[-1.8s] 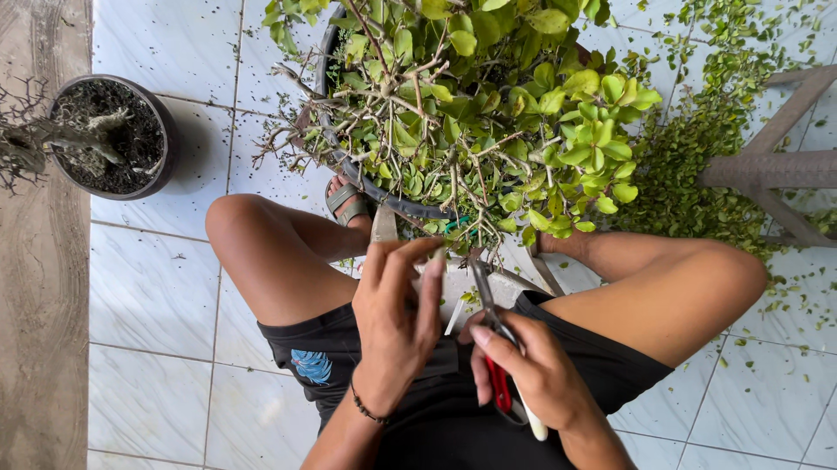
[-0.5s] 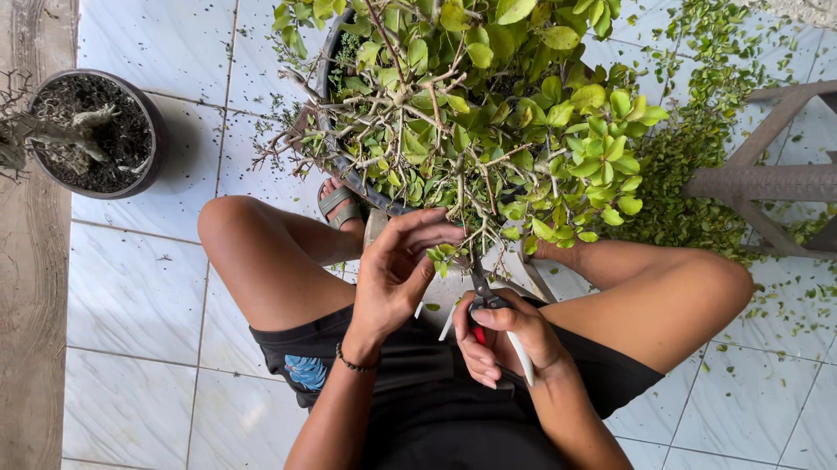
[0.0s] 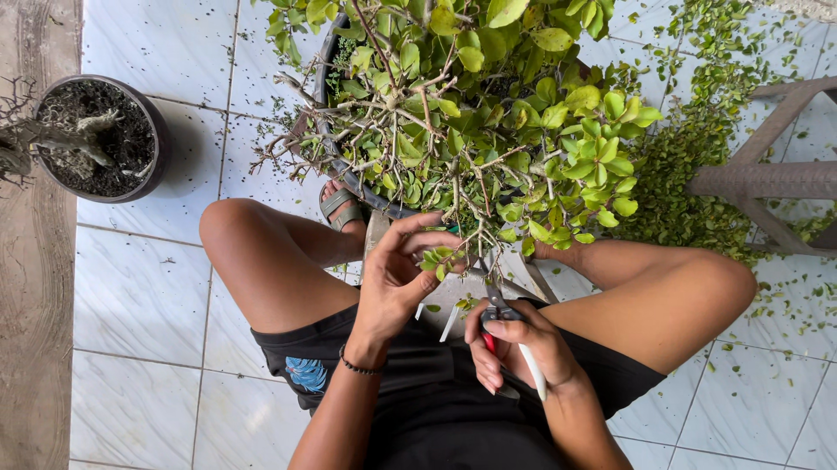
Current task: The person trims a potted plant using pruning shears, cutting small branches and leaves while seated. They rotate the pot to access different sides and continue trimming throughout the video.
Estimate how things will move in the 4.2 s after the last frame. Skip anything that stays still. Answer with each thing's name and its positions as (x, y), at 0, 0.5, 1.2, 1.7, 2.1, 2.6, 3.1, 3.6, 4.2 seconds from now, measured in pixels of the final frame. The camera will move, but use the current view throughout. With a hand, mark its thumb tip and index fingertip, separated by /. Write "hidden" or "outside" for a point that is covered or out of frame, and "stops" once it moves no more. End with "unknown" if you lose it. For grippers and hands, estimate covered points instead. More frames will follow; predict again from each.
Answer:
pruning shears with red and white handles: (498, 313) (500, 326) (471, 308) (469, 307) (466, 319) (459, 317) (449, 320) (463, 331) (454, 327)
left hand: (439, 271)/(439, 218) (454, 267)/(435, 223) (443, 254)/(446, 231) (447, 252)/(449, 229) (446, 253)/(449, 231) (446, 249)/(446, 228) (450, 244)/(446, 231) (431, 243)/(452, 246) (429, 256)/(431, 256)
right hand: (488, 327)/(472, 340) (487, 340)/(476, 351) (464, 320)/(444, 340) (463, 321)/(444, 341) (453, 332)/(433, 348) (445, 326)/(426, 338) (427, 318)/(424, 336) (441, 339)/(435, 343) (435, 332)/(428, 344)

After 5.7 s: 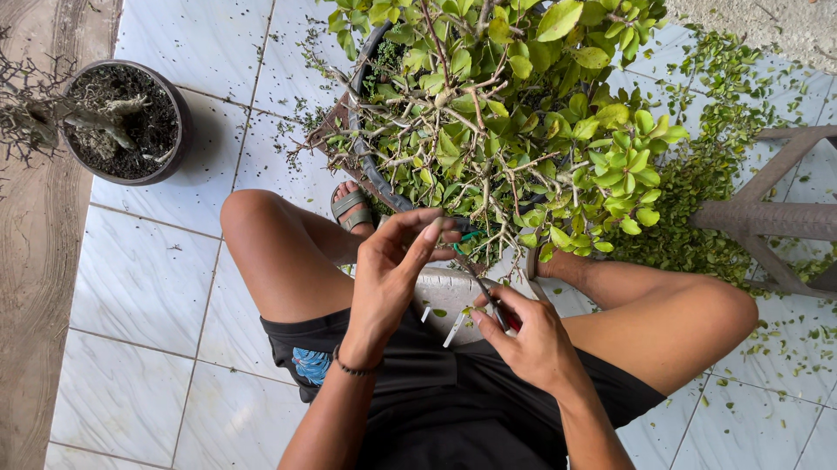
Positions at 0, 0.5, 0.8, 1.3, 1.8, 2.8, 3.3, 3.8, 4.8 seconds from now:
pruning shears with red and white handles: (497, 307) (505, 313) (507, 312) (497, 314) (495, 313) (501, 315) (501, 316) (507, 320) (493, 340)
left hand: (437, 230)/(442, 213) (456, 220)/(447, 219) (433, 217)/(419, 199) (431, 215)/(429, 216) (363, 163)/(359, 168) (336, 182)/(337, 194) (357, 129)/(347, 147) (350, 124)/(342, 131) (466, 179)/(448, 120)
right hand: (476, 316)/(480, 310) (488, 314)/(487, 316) (489, 313)/(489, 316) (482, 319)/(482, 321) (480, 320)/(480, 321) (486, 320)/(484, 322) (488, 323)/(489, 328) (490, 325)/(494, 330) (481, 355)/(489, 347)

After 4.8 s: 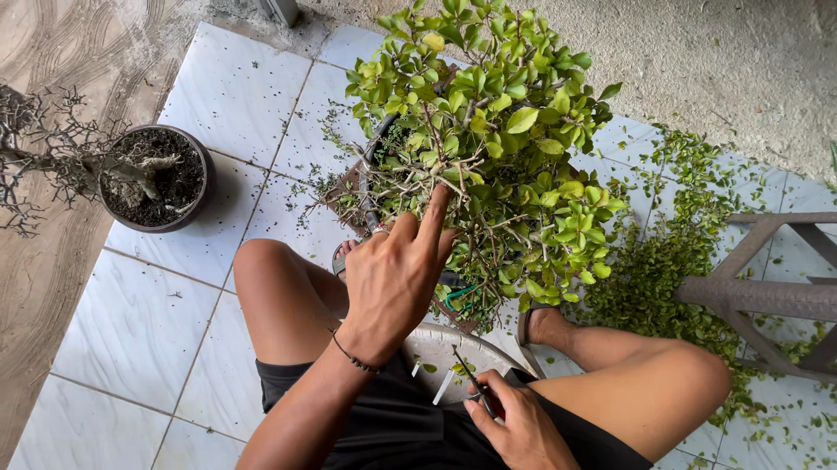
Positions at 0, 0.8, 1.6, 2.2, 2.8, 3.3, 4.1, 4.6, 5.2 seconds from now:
pruning shears with red and white handles: (480, 390) (482, 391) (589, 342) (556, 309) (531, 284) (550, 284) (510, 322) (503, 316) (494, 310)
leafy bonsai in a black pot: (473, 180) (473, 180) (473, 180) (478, 171) (483, 167) (463, 196) (453, 193) (472, 184) (461, 183)
left hand: (456, 233)/(442, 186) (422, 227)/(443, 208) (378, 280)/(369, 290) (412, 254)/(373, 223) (377, 135)/(376, 134) (370, 230)/(364, 220) (345, 168)/(339, 201) (406, 269)/(399, 276) (345, 183)/(362, 165)
right hand: (468, 405)/(476, 397) (471, 405)/(478, 398) (578, 330)/(564, 319) (558, 138)/(560, 136) (537, 256)/(537, 254) (554, 246)/(558, 252) (519, 290)/(523, 284) (559, 253)/(562, 249) (506, 269)/(534, 270)

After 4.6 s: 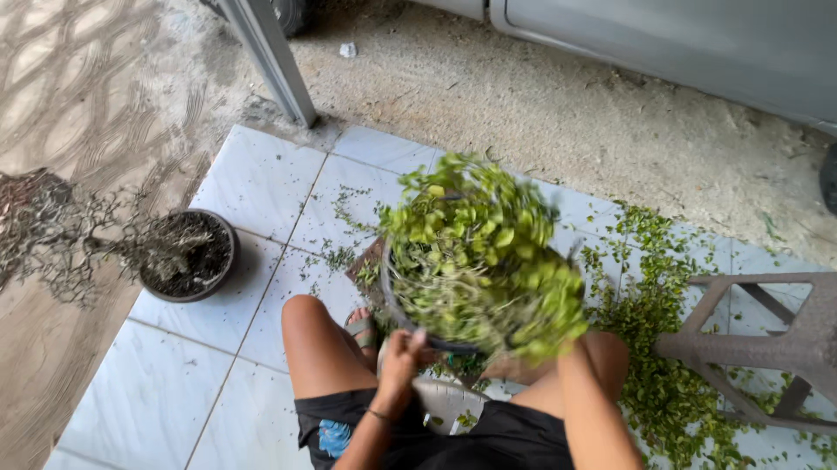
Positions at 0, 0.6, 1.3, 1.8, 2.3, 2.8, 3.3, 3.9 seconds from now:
pruning shears with red and white handles: (502, 371) (494, 366) (559, 311) (558, 414) (533, 392) (522, 371) (542, 381) (525, 366)
leafy bonsai in a black pot: (473, 268) (466, 267) (457, 256) stops
left hand: (422, 333)/(416, 339) (373, 266)/(386, 251) (425, 354)/(425, 359) (486, 338)/(468, 324) (514, 358)/(516, 330) (490, 336)/(506, 330) (488, 343)/(503, 332) (478, 348)/(491, 337)
right hand: (541, 317)/(544, 313) (502, 331)/(524, 331) (555, 286)/(561, 291) (543, 420)/(539, 405) (517, 391)/(522, 403) (510, 364)/(519, 384) (530, 381)/(537, 383) (514, 372)/(527, 374)

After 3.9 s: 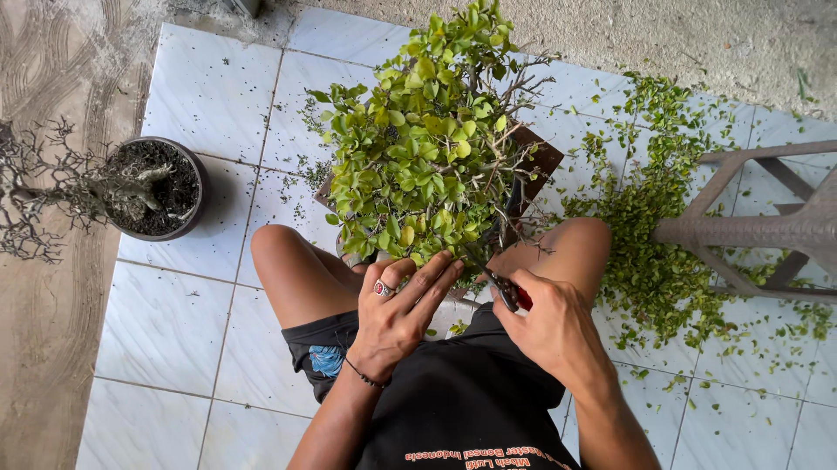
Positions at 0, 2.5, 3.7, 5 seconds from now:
pruning shears with red and white handles: (506, 289) hidden (507, 325) (502, 308)
left hand: (444, 282)/(461, 267) (452, 285)/(452, 285) (458, 280)/(456, 256) (455, 292)/(453, 263)
right hand: (493, 297)/(508, 297) (492, 291)/(498, 306) (499, 320)/(487, 356) (486, 311)/(496, 307)

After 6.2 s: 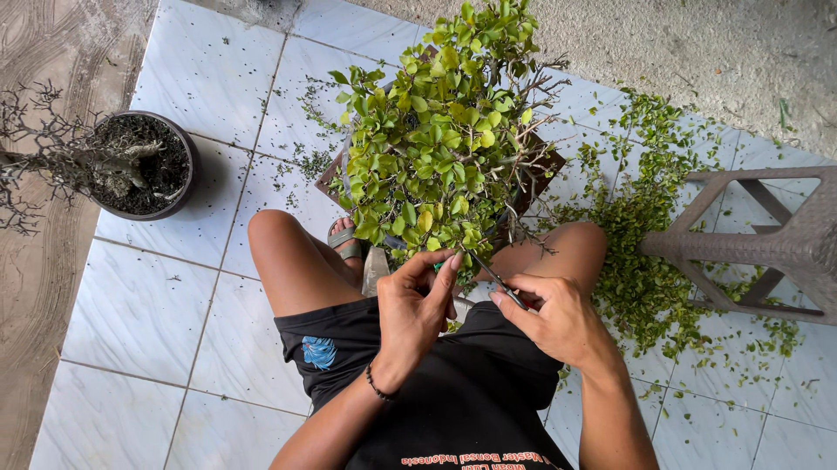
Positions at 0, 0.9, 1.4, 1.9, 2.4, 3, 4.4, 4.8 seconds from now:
pruning shears with red and white handles: (513, 295) (518, 312) (533, 275) (530, 264) (526, 256) (516, 265) (538, 263) (535, 257)
left hand: (458, 259)/(460, 254) (443, 259)/(468, 246) (438, 256)/(466, 255) (452, 277)/(465, 284) (444, 302)/(454, 293) (430, 292)/(446, 275) (418, 296)/(440, 280) (415, 296)/(437, 280)
right hand: (498, 293)/(494, 295) (502, 316)/(517, 337) (490, 262)/(514, 261) (487, 257)/(512, 260) (477, 252)/(507, 256) (473, 250)/(503, 258) (495, 251)/(521, 260) (492, 245)/(517, 254)

